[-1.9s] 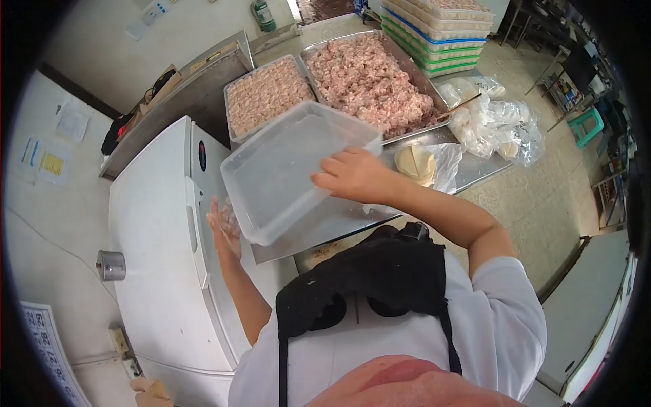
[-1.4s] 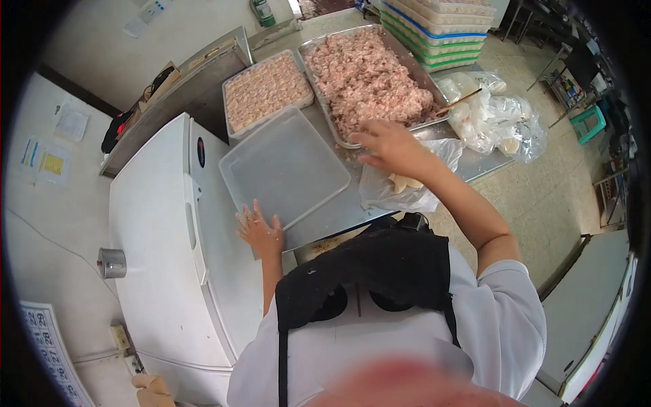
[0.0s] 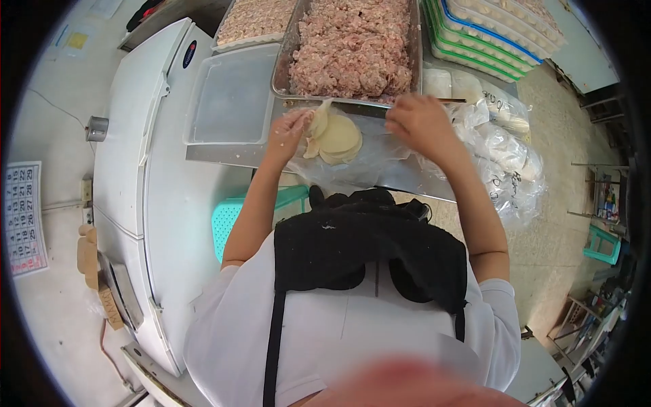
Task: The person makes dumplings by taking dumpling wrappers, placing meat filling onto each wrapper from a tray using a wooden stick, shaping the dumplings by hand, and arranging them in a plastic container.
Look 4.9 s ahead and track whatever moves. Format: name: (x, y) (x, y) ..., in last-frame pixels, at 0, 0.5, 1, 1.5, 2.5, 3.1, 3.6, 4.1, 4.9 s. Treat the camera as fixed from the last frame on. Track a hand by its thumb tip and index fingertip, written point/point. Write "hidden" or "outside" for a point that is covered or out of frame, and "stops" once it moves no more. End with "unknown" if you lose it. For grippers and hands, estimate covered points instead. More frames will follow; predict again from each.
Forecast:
flat wooden stick: (439, 100) (414, 98) (408, 97) (416, 93) (394, 100) (409, 84) (395, 101) (362, 85) (368, 61)
round dumpling wrapper / dumpling: (319, 119) (309, 112) (291, 110) (261, 100) (329, 133) (315, 126) (264, 83) (318, 66) (293, 49)
left hand: (310, 116)/(313, 114) (302, 101)/(306, 99) (282, 101)/(297, 93) (250, 93)/(262, 85) (332, 129)/(335, 117) (321, 129)/(329, 120) (253, 71)/(265, 60) (287, 43)/(321, 37) (301, 56)/(305, 37)
right hand: (395, 121)/(399, 117) (422, 97)/(427, 100) (410, 94)/(417, 96) (413, 92)/(424, 94) (393, 99)/(408, 102) (408, 78)/(421, 84) (389, 97)/(404, 101) (364, 87)/(368, 81) (379, 76)/(378, 62)

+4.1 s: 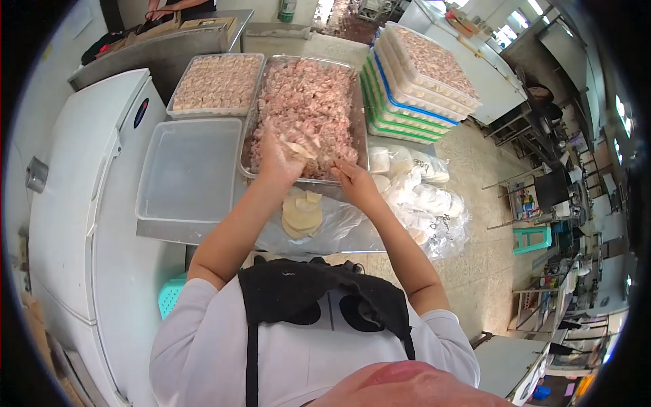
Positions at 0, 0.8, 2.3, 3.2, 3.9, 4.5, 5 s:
flat wooden stick: (328, 167) (346, 148) (338, 161) (333, 170) (341, 177) (352, 192) (353, 177)
round dumpling wrapper / dumpling: (295, 150) (289, 135) (284, 152) (286, 161) (220, 133) (236, 130) (236, 130)
left hand: (267, 124)/(297, 122) (297, 143)/(293, 122) (297, 162)/(288, 140) (302, 173)/(295, 157) (227, 140)/(219, 125) (234, 169)/(229, 157) (238, 203)/(229, 195)
right hand: (337, 170)/(336, 165) (361, 164)/(357, 152) (362, 166)/(362, 159) (346, 181)/(344, 173) (346, 200)/(345, 195) (366, 204)/(366, 200) (362, 182)/(362, 181)

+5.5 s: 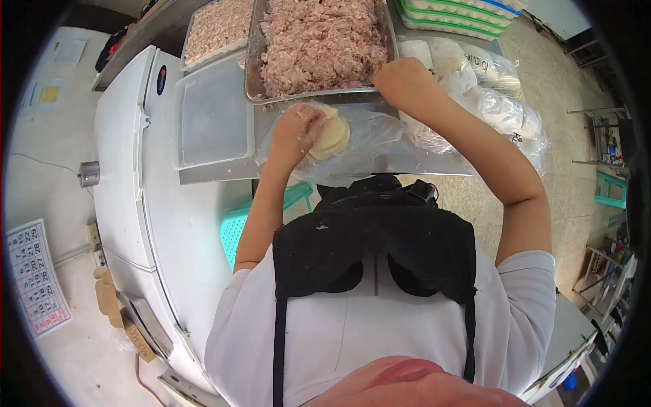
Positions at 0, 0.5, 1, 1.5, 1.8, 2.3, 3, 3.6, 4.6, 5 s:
flat wooden stick: (375, 79) (382, 68) (339, 67) (283, 92) (296, 72) (311, 76) (314, 70) (337, 60) (385, 56) (347, 73)
round dumpling wrapper / dumpling: (328, 127) (259, 123) (233, 114) (236, 131) (255, 101) (272, 71) (263, 67) (292, 64) (304, 68) (299, 70)
left hand: (321, 122)/(320, 116) (243, 112)/(259, 106) (222, 107)/(230, 104) (225, 119)/(235, 113) (235, 93)/(250, 84) (232, 63)/(273, 49) (279, 69)/(269, 31) (306, 74)/(298, 53) (327, 80)/(317, 52) (312, 83)/(303, 56)
right hand: (389, 79)/(395, 80) (399, 59)/(404, 60) (342, 71)/(353, 72) (289, 91)/(303, 91) (305, 76)/(309, 76) (337, 85)/(338, 75) (328, 74)/(331, 72) (363, 74)/(360, 66) (411, 72)/(407, 65) (379, 88)/(380, 73)

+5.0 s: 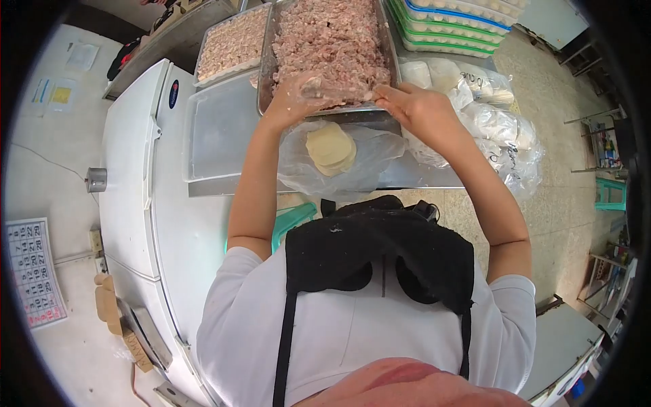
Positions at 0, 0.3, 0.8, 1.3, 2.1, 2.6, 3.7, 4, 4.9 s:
flat wooden stick: (356, 92) (304, 97) (382, 112) (386, 113) (385, 96) (394, 97) (345, 103) (319, 88) (318, 73)
round dumpling wrapper / dumpling: (310, 90) (273, 97) (232, 104) (246, 84) stops
round dumpling wrapper / dumpling: hidden hidden hidden (320, 145) (334, 147) (336, 150) (242, 123) (284, 101) (263, 87)
left hand: (322, 102)/(314, 77) (290, 105)/(285, 83) (235, 110)/(231, 98) (249, 86)/(236, 65) (329, 146)/(327, 132) (325, 147)/(323, 139) (229, 118)/(236, 108) (257, 93)/(280, 83) (246, 76)/(266, 70)
right hand: (384, 105)/(385, 91) (334, 104)/(334, 94) (388, 136)/(389, 133) (388, 143)/(388, 141) (397, 99)/(398, 99) (407, 90)/(411, 90) (352, 102)/(364, 102) (330, 94)/(333, 85) (340, 84)/(341, 73)

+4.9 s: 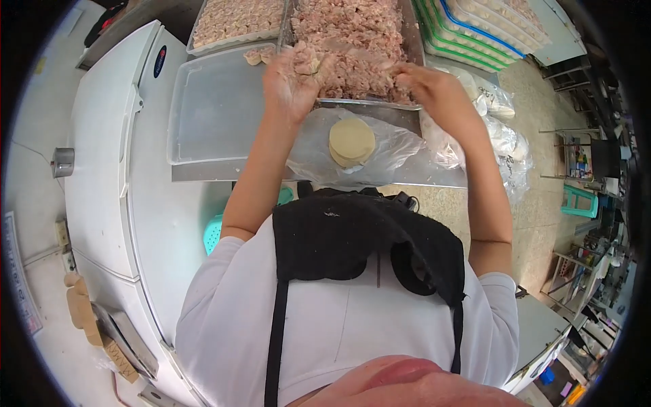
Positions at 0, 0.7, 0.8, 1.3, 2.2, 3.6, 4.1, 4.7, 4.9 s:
flat wooden stick: (378, 64) (361, 70) (368, 75) (382, 90) (395, 95) (425, 80) (431, 96) (438, 100) (438, 100)
round dumpling wrapper / dumpling: (305, 63) (324, 72) (329, 74) (355, 88) (229, 82) (238, 59) stops
small bunch of dumpling wrappers: hidden hidden hidden hidden hidden (361, 137) (337, 130) (317, 132) (354, 98)
left hand: (289, 47)/(308, 45) (348, 81)/(339, 64) (347, 85)/(334, 63) (372, 102)/(366, 76) (239, 91)/(235, 78) (365, 154)/(364, 134) (336, 132)/(328, 119) (285, 84)/(351, 79) (283, 80)/(352, 81)
right hand: (404, 83)/(400, 70) (400, 95)/(392, 78) (405, 99)/(401, 85) (426, 116)/(419, 103) (388, 124)/(389, 117) (448, 89)/(453, 91) (422, 107)/(412, 90) (320, 148)/(314, 139) (352, 96)/(344, 83)

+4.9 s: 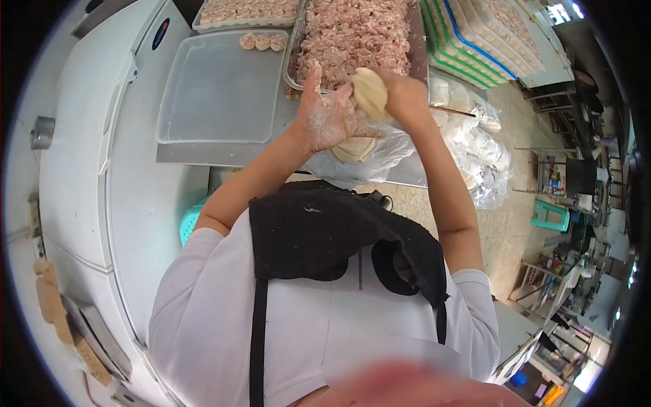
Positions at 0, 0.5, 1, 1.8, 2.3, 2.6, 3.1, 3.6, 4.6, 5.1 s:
small bunch of dumpling wrappers: (370, 94) (348, 108) (394, 122) (429, 142) (347, 129) (349, 132) (336, 115) (337, 133) (341, 134) (321, 121)
left hand: (310, 63)/(372, 77) (314, 61)/(378, 75) (367, 91)/(395, 98) (349, 135)/(343, 117) (327, 148)/(329, 121) (321, 136)/(325, 123) (328, 109)/(329, 99) (327, 141)/(327, 127) (351, 131)/(348, 124) (306, 107)/(312, 108)
right hand: (369, 92)/(362, 78) (344, 124)/(329, 108) (398, 114)/(393, 95) (424, 134)/(419, 120) (363, 124)/(356, 111) (375, 111)/(366, 93) (350, 130)/(347, 115) (347, 145)/(343, 129) (346, 110)/(354, 122) (342, 124)/(347, 128)

